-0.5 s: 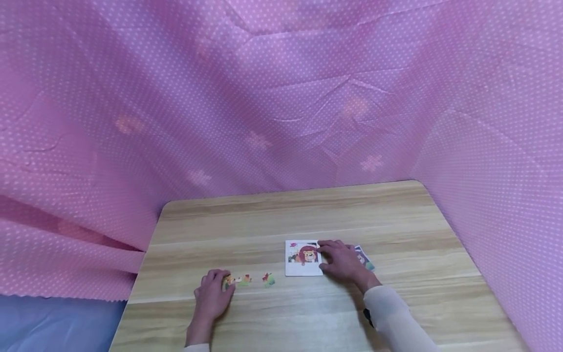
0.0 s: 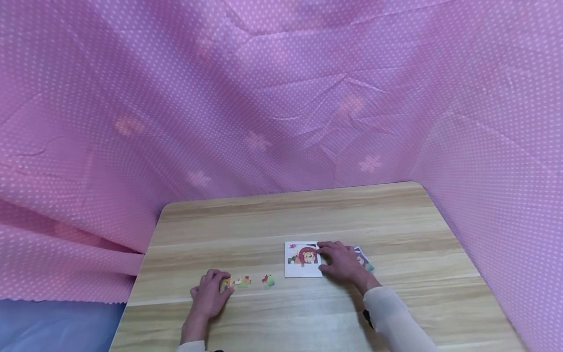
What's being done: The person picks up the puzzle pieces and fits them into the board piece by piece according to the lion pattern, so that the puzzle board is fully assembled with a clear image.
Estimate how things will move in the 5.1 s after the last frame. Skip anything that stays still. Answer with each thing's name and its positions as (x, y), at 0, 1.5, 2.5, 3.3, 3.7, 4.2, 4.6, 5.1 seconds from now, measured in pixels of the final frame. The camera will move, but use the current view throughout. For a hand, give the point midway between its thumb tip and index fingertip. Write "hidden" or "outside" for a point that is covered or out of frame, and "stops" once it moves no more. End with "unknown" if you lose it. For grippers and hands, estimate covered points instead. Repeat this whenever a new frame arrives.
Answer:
orange and green puzzle piece: (227, 284) (257, 259) (276, 251) (284, 251) (285, 252) (284, 254) (287, 258) (291, 264)
left hand: (228, 280) (253, 257) (273, 247) (279, 247) (280, 246) (280, 249) (283, 254) (287, 260)
right hand: (313, 259) (307, 253) (301, 246) (303, 244) (302, 244) (303, 246) (305, 249) (310, 254)

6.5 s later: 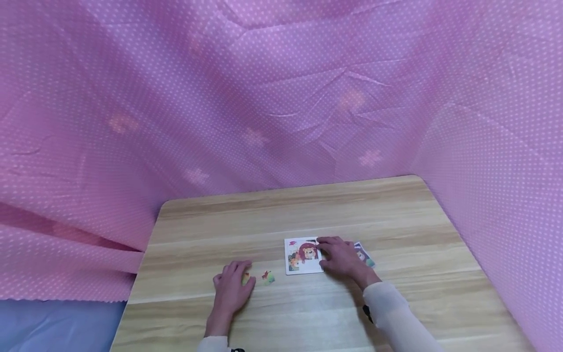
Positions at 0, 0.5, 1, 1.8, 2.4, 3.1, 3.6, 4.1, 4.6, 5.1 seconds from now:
green, yellow and white puzzle piece: (246, 277) (246, 277) (246, 277) (245, 282) (261, 286) (291, 276) (296, 268) (302, 266) stops
left hand: (250, 268) (244, 271) (239, 272) (241, 281) (256, 286) (287, 274) (289, 267) (295, 263) stops

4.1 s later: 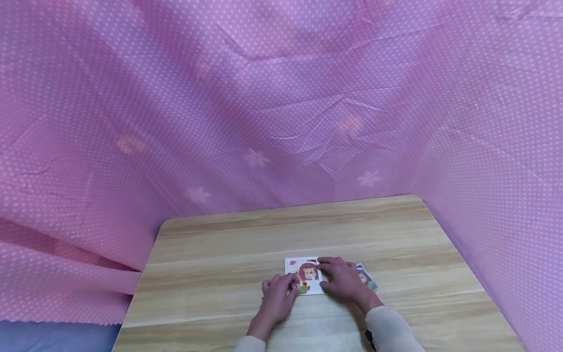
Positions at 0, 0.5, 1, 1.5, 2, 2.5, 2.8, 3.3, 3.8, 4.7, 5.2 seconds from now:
left hand: (296, 285) (297, 283) (299, 286) (300, 286) (299, 283) (300, 286) (301, 289) (292, 291) (275, 295) (265, 295) (266, 295)

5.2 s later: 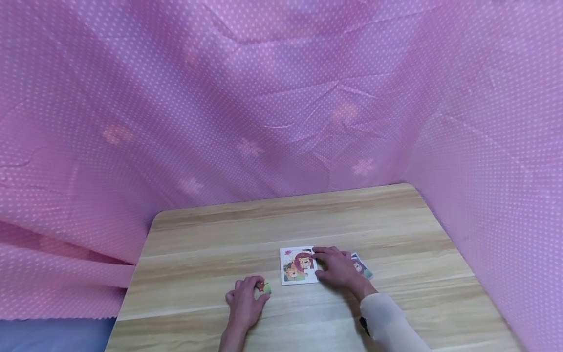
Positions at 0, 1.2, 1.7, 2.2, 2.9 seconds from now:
green and red puzzle piece: (265, 287) (306, 295) (313, 285) (312, 280) (313, 278)
left hand: (263, 287) (302, 288) (310, 281) (309, 272) (309, 273)
right hand: (308, 264) (316, 277) (314, 275) (312, 273) (311, 269)

